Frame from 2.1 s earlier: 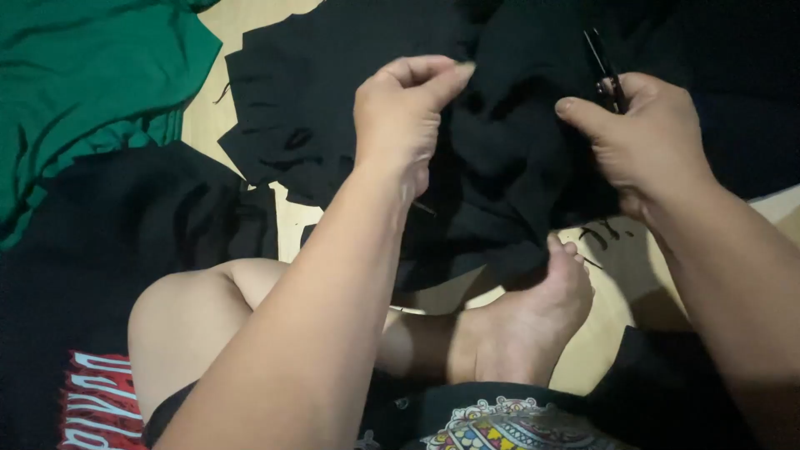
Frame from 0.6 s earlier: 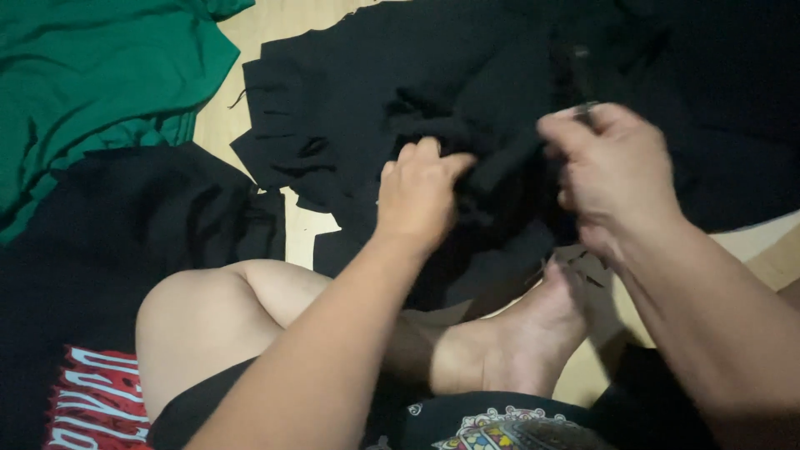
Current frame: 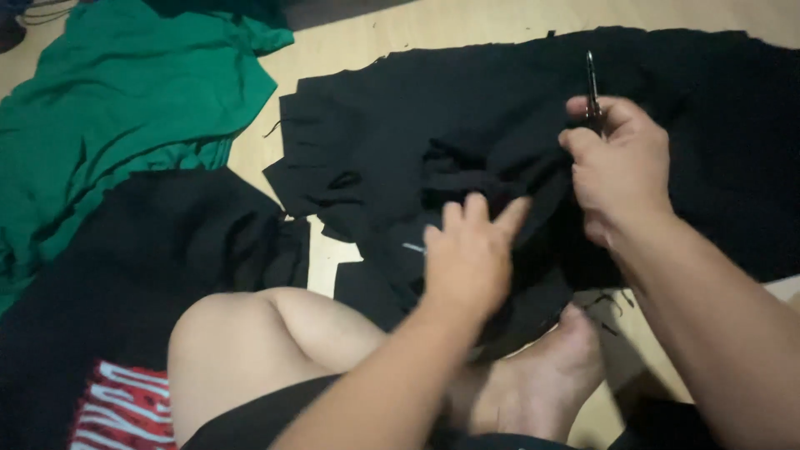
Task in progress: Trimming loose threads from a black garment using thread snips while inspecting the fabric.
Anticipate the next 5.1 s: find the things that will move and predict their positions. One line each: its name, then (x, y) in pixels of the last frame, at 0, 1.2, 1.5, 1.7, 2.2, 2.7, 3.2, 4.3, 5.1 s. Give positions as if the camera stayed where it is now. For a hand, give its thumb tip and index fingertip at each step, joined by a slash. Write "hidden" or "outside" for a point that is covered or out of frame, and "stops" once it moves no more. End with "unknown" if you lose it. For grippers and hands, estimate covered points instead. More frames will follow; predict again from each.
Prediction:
black thread snips: (592, 98) (543, 146) (535, 112) (514, 130) (541, 129) (553, 172) (597, 177) (558, 250) (564, 252)
black garment: (500, 219) (462, 199) (466, 194) (447, 201) (479, 128) (461, 121) (478, 133) (450, 141) (441, 148)
left hand: (499, 240)/(523, 202) (488, 164)/(500, 216) (417, 152)/(464, 203) (445, 188)/(455, 196) (395, 65)/(397, 88) (474, 106)/(464, 122) (400, 103)/(415, 91) (472, 131)/(458, 150) (473, 168)/(480, 161)
right hand: (566, 134)/(567, 106) (541, 164)/(536, 117) (540, 128)/(535, 78) (536, 141)/(519, 124) (533, 141)/(543, 147) (526, 174)/(532, 166) (619, 176)/(609, 171) (585, 244)/(558, 234) (577, 245)/(558, 237)

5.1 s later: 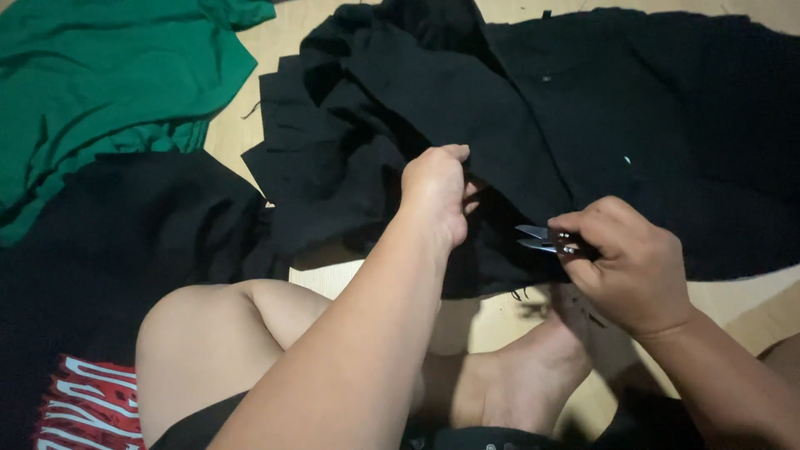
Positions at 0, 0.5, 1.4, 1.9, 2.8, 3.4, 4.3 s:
black thread snips: (558, 243) (563, 236) (525, 138) (525, 146) (524, 159) (523, 167) (506, 172)
black garment: (431, 131) (433, 127) (410, 122) (426, 118) (413, 131) stops
left hand: (465, 153)/(472, 145) (468, 153)/(471, 144) (415, 77)/(461, 102) (456, 111)/(462, 114) (456, 153)/(455, 138) (455, 165)/(452, 147) (468, 154)/(470, 156)
right hand: (571, 236)/(552, 227) (575, 234)/(557, 220) (511, 138)/(500, 129) (511, 150)/(500, 139) (505, 167)/(497, 153) (503, 171)/(495, 161) (495, 182)/(485, 166)

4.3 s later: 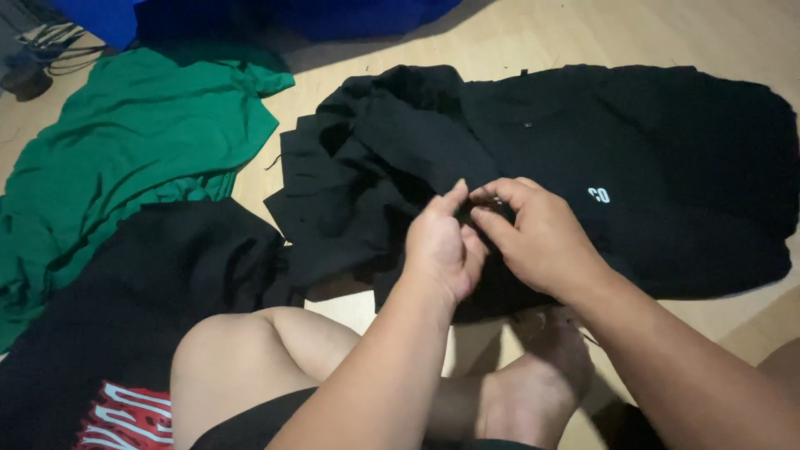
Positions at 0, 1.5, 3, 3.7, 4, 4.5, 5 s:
black thread snips: (491, 201) (576, 163) (611, 174) (578, 135) (581, 144) (533, 143) (568, 200)
black garment: (412, 175) (439, 173) (480, 169) (452, 192) (462, 193) (448, 199) (466, 199)
left hand: (460, 189)/(462, 191) (480, 179)/(492, 185) (475, 124)/(491, 157) (523, 183)/(528, 197) (481, 174)/(508, 181) (436, 194)/(453, 206) (382, 162)/(405, 192)
right hand: (482, 211)/(474, 198) (547, 160)/(541, 169) (597, 118)/(608, 111) (538, 131)/(530, 144) (534, 171)/(569, 149) (520, 181)/(531, 174) (536, 163)/(523, 170)

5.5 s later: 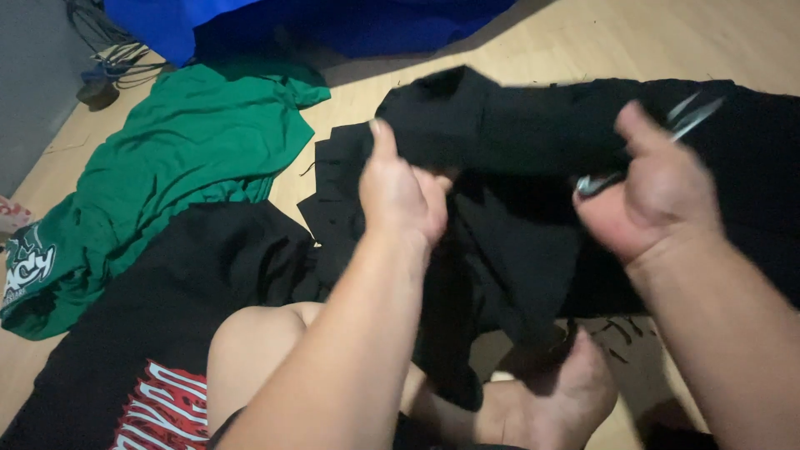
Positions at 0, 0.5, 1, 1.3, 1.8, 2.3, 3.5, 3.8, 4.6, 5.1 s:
black thread snips: (650, 148) (650, 216) (759, 171) (727, 200) (717, 229) (610, 199) (538, 211) (567, 178) (578, 175) (576, 175)
black garment: (500, 206) (518, 241) (544, 239) (537, 239) (529, 234) (527, 237) (517, 248) (523, 244) (528, 247) (534, 242)
left hand: (376, 124)/(409, 118) (391, 159)/(416, 161) (400, 153)/(386, 174) (467, 151)/(433, 168) (496, 181)/(463, 189) (511, 195)/(508, 204) (507, 188)/(493, 200) (489, 152)/(491, 159) (542, 177)/(531, 163) (534, 165)/(526, 173)
right hand: (627, 108)/(599, 98) (624, 171)/(635, 186) (714, 145)/(722, 147) (679, 159)/(686, 168) (663, 236)/(676, 231) (588, 224)/(595, 185) (549, 221)/(536, 211) (576, 188)/(563, 167) (589, 185)/(583, 173) (587, 187)/(582, 174)

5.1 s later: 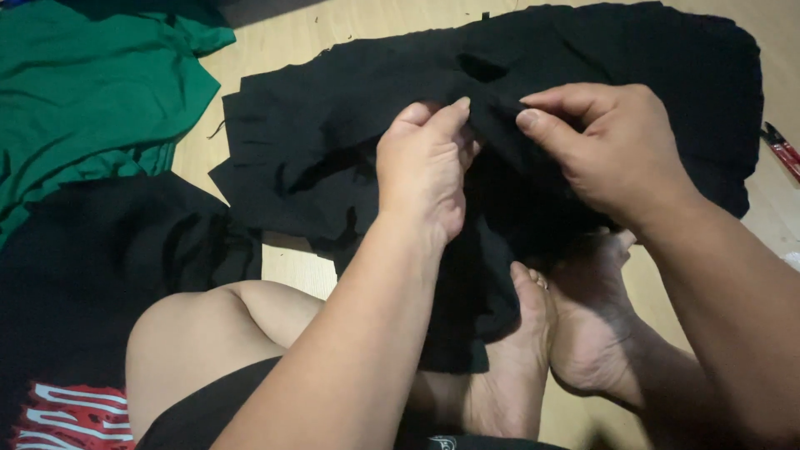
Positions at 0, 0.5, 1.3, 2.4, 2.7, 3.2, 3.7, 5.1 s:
black thread snips: (512, 108) (506, 109) (517, 122) (510, 127) (506, 127) (511, 128) (510, 129) (501, 125)
black garment: (472, 188) (468, 192) (473, 192) (473, 201) (470, 203) stops
left hand: (467, 98)/(459, 109) (467, 103)/(449, 122) (449, 100)/(436, 131) (468, 128)/(436, 149) (469, 124)/(434, 148) (474, 129)/(435, 152) (475, 128)/(453, 137) (463, 125)/(433, 147)
right hand: (525, 119)/(520, 105) (521, 123)/(512, 113) (528, 134)/(524, 121) (517, 142)/(512, 131) (512, 136)/(516, 138) (516, 139)/(518, 135) (516, 138)/(518, 139) (508, 136)/(510, 134)

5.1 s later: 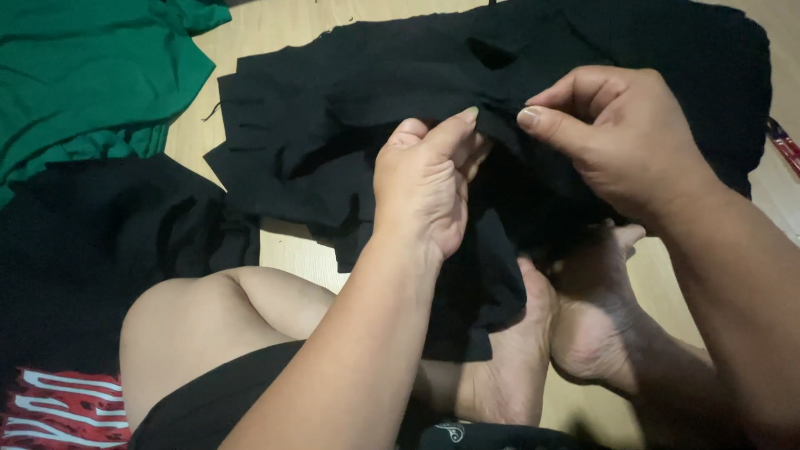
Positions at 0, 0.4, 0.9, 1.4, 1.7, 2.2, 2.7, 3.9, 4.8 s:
black thread snips: (514, 108) (512, 114) (514, 112) (512, 113) (506, 112) (502, 107) (502, 103) (496, 109) (496, 105)
left hand: (475, 107)/(442, 129) (479, 112)/(451, 131) (480, 112)/(441, 133) (486, 119)/(445, 139) (481, 114)/(436, 140) (466, 108)/(423, 138) (472, 105)/(426, 136) (455, 106)/(417, 127) (462, 106)/(414, 134)
right hand: (521, 120)/(522, 118) (517, 123)/(520, 126) (523, 121)/(522, 127) (517, 124)/(519, 125) (510, 124)/(512, 121) (509, 117)/(510, 120) (509, 114)/(508, 117) (501, 121)/(502, 117) (511, 114)/(501, 101)

